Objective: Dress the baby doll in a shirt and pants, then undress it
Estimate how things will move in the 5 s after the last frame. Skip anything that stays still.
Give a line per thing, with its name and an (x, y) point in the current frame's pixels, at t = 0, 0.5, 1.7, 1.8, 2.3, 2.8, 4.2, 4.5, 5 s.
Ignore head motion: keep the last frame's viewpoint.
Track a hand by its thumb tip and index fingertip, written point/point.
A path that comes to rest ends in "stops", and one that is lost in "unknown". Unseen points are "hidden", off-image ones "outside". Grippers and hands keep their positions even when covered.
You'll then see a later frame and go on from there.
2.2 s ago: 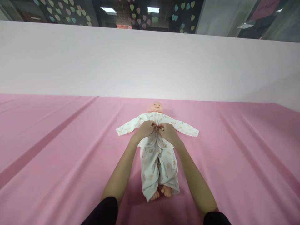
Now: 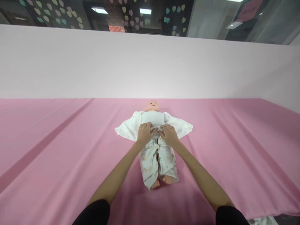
white patterned baby pants: (158, 156) (159, 171) (162, 211) (161, 223) outside outside hidden outside hidden
left hand: (156, 128)/(152, 127) (158, 152)/(153, 148) (153, 196)/(159, 186) (153, 203)/(159, 196) outside outside (136, 220)/(132, 169) outside outside
right hand: (160, 131)/(160, 128) (158, 160)/(162, 147) (168, 194)/(163, 182) (167, 201)/(164, 196) outside outside outside outside unknown

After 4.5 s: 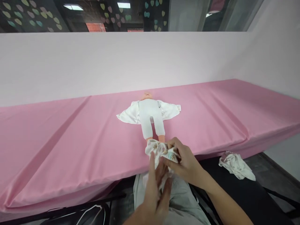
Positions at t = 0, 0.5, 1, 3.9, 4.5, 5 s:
white patterned baby pants: (162, 156) (196, 181) (180, 207) hidden hidden hidden
left hand: (166, 179)/(148, 154) (204, 210)/(198, 189) (173, 201)/(188, 197) (158, 125)/(161, 127) (135, 107)/(133, 106) (127, 113)/(127, 109)
right hand: (161, 157)/(169, 154) (194, 120)/(197, 120) outside unknown

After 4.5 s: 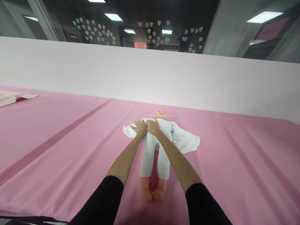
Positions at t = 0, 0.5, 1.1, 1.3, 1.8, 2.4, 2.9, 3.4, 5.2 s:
baby doll with white cloth body: (158, 136) (160, 136) (160, 137) (162, 137) (161, 136) (160, 137) (161, 135) (162, 136) (142, 133)
white patterned baby shirt: (162, 134) (161, 135) (162, 135) (162, 135) (162, 136) (160, 136) (155, 137) (157, 138) hidden
left hand: (146, 123)/(144, 121) (136, 128)/(137, 123) (130, 132)/(132, 126) (130, 134)/(133, 127) (128, 134)/(130, 127) (118, 133)/(113, 128) (147, 135)/(148, 132) (157, 139)/(155, 135) (132, 136)/(128, 132)
right hand: (149, 126)/(147, 125) (145, 126)/(146, 122) (141, 129)/(138, 125) (144, 127)/(140, 124) (147, 122)/(145, 120) (139, 129)/(137, 126) (160, 122)/(157, 119) (173, 127)/(172, 124) unknown

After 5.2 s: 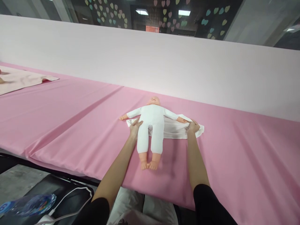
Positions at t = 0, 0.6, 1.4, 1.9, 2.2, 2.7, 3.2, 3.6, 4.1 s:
baby doll with white cloth body: (152, 119) (152, 120) (153, 121) (152, 120) (145, 113) (125, 106) (125, 106) (126, 108) (126, 108)
white patterned baby shirt: hidden (170, 129) (170, 129) (170, 128) (170, 128) (170, 128) (170, 128) (170, 128) (161, 128)

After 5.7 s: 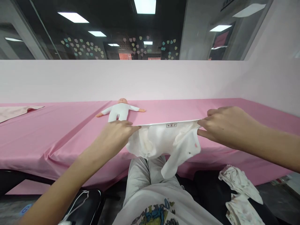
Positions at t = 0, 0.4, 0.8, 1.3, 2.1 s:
white patterned baby shirt: (166, 141) (177, 158) (172, 147) (168, 170) (178, 178)
right hand: (196, 127)/(211, 132) (187, 128)/(213, 131) (184, 123)/(195, 130) (171, 152)/(172, 147) (178, 156)/(177, 155)

